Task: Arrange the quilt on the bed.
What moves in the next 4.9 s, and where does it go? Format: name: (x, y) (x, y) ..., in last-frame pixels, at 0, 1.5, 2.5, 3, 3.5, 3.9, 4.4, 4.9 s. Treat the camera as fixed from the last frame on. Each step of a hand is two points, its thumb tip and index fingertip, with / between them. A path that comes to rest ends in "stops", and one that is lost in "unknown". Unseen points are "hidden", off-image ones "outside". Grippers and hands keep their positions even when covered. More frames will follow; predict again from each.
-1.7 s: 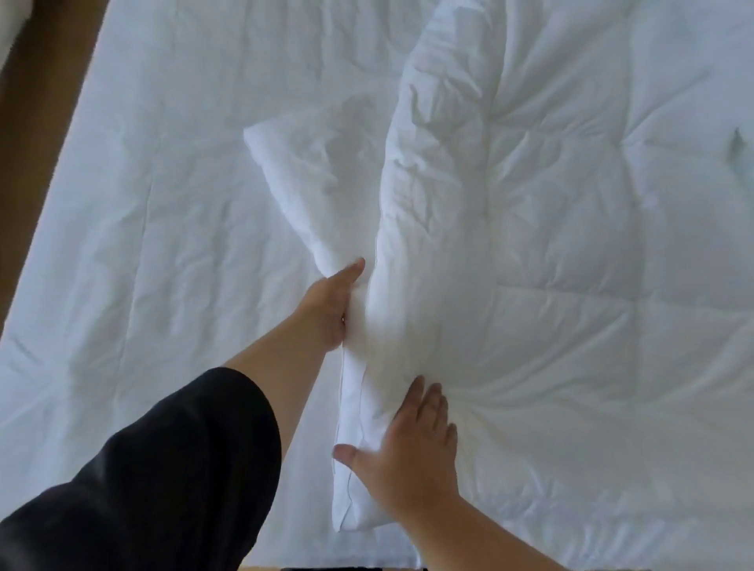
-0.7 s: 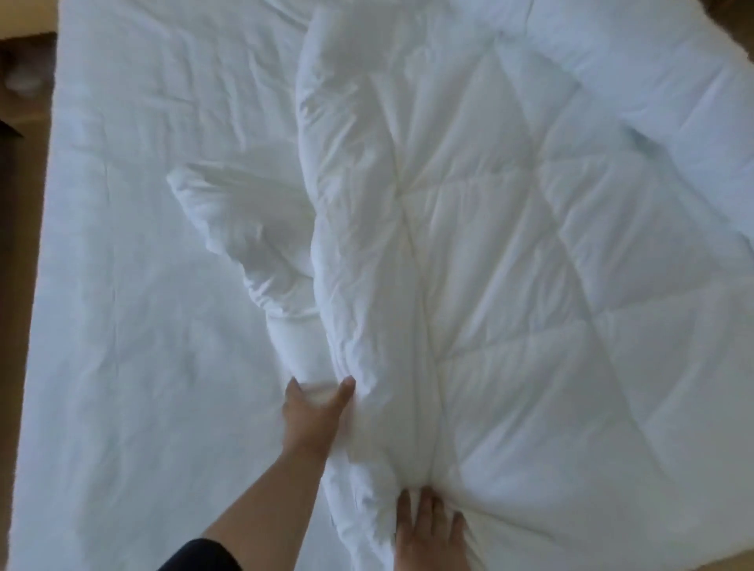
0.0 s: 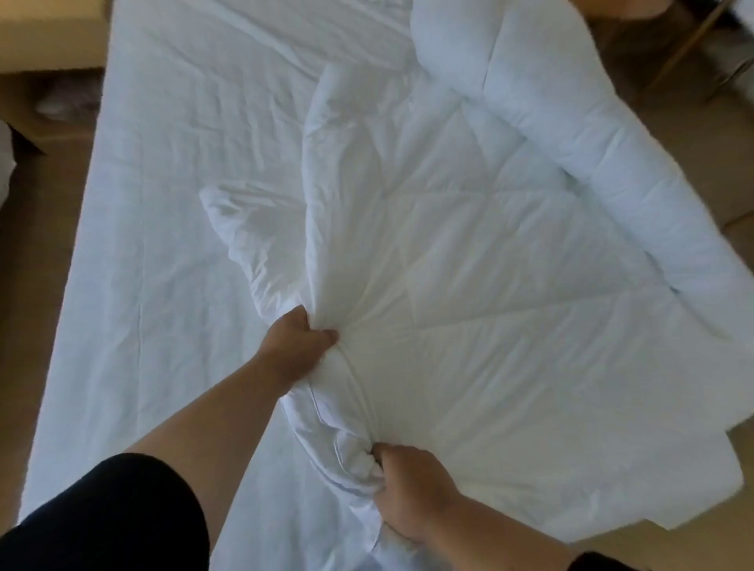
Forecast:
white quilt: (495, 283) (362, 214) stops
left hand: (336, 332)/(325, 326) outside outside outside outside outside outside (557, 0)/(535, 18)
right hand: (384, 480)/(369, 465) outside outside outside outside outside outside outside

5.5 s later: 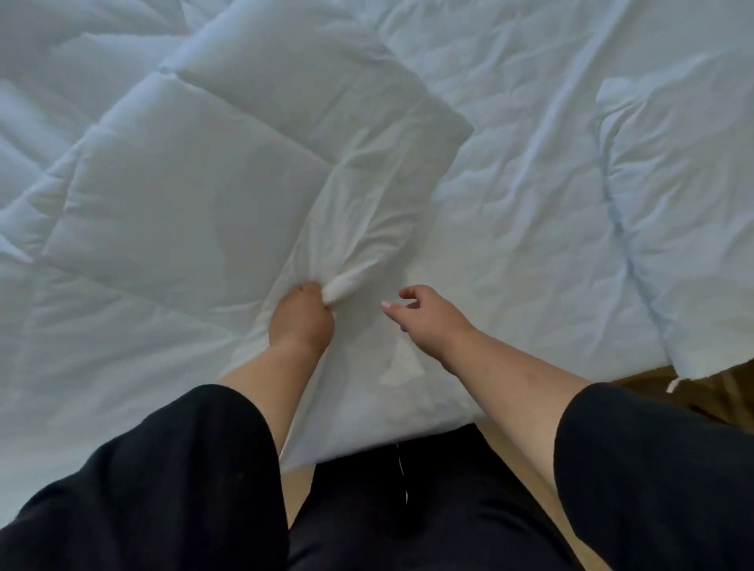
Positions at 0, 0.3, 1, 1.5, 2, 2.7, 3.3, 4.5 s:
white quilt: (177, 224) (112, 222) (61, 285) (95, 246) (98, 263) (11, 296) (93, 272) (93, 272)
left hand: (313, 302)/(315, 298) (185, 362)/(191, 370) outside outside outside outside outside (107, 415)/(125, 414)
right hand: (382, 301)/(400, 294) (343, 176)/(358, 211) outside outside (100, 262)/(203, 269) outside outside (267, 396)/(314, 356)

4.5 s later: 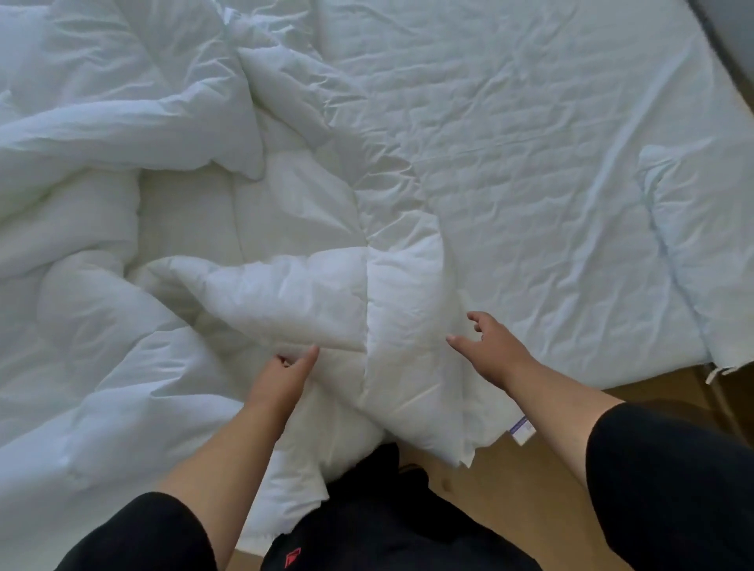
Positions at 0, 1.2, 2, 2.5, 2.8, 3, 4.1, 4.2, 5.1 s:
white quilt: (188, 259) (390, 177) (400, 231) (400, 231) (400, 231) (400, 231) (357, 233) (334, 214) (213, 221)
left hand: (317, 339)/(298, 353) (688, 86)/(685, 108) (626, 235)/(612, 253) (462, 470)/(445, 470) outside (235, 560)/(224, 545) (140, 247)/(140, 260) (60, 255)/(61, 269) outside
right hand: (447, 334)/(470, 312) outside (680, 171)/(668, 152) (546, 317)/(526, 280) (456, 447)/(440, 409) (427, 377)/(423, 348) (344, 108)/(357, 78) (250, 51)/(252, 4) outside

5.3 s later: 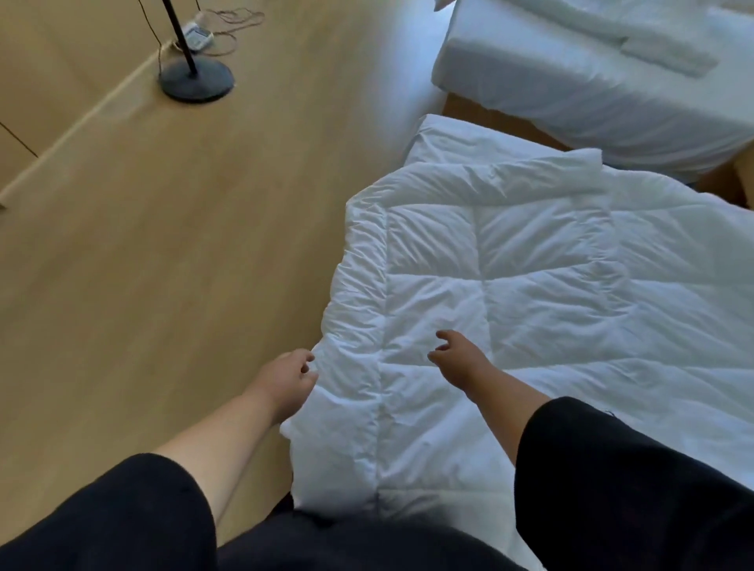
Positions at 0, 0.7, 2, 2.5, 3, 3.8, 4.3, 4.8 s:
white quilt: (530, 330) (530, 330) (530, 330) (530, 330) (481, 297) (530, 174) (535, 131) (522, 439)
left hand: (314, 371)/(312, 360) (151, 272)/(157, 271) (411, 116)/(414, 121) (469, 154)/(469, 159) (465, 154)/(464, 161) (474, 3)/outside outside outside/(504, 3)
right hand: (433, 353)/(437, 333) (262, 277)/(294, 254) (463, 174)/(481, 192) (453, 159)/(458, 190) (448, 173)/(444, 170) (453, 17)/(446, 12) outside (467, 36)/(460, 32)

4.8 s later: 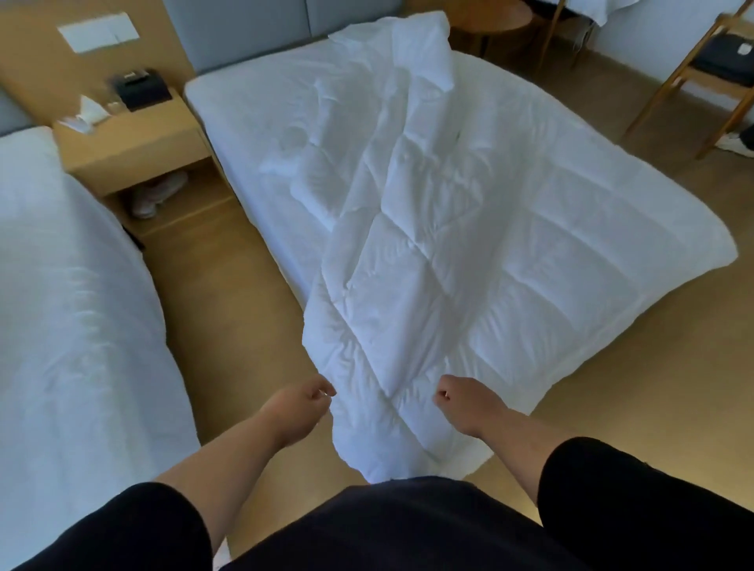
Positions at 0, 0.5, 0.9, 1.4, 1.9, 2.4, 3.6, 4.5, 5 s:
white quilt: (459, 230) (459, 230) (459, 230) (459, 230) (459, 230) (359, 124) (279, 23) (526, 219) (526, 219)
left hand: (322, 394)/(335, 395) (266, 305)/(273, 312) (191, 213)/(186, 221) (213, 142)/(212, 146) (244, 100)/(242, 104) (279, 137)/(298, 137) outside (192, 20)/(189, 19) (168, 53)/(173, 57)
right hand: (440, 392)/(451, 405) (359, 299)/(363, 308) (280, 222)/(287, 225) (284, 164)/(290, 169) (286, 126)/(294, 131) (284, 150)/(299, 152) (239, 88)/(254, 108) (192, 44)/(195, 45) (149, 64)/(158, 66)

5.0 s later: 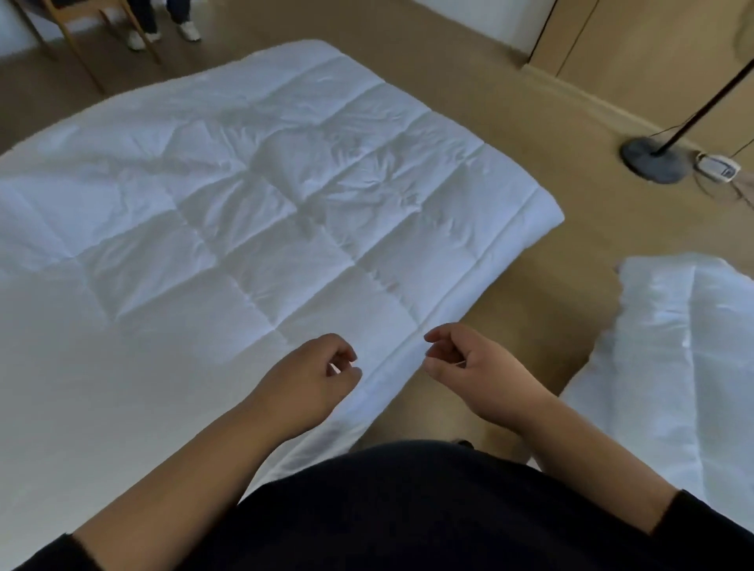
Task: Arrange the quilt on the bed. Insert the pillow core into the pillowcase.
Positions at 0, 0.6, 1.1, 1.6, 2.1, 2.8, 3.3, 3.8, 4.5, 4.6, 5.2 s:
left hand: (358, 362)/(357, 358) (647, 214)/(644, 216) (702, 88)/(701, 87) (724, 39)/(720, 36) outside outside outside outside outside outside outside
right hand: (425, 358)/(423, 338) (719, 241)/(714, 234) (744, 128)/(743, 123) outside outside outside outside outside outside outside outside

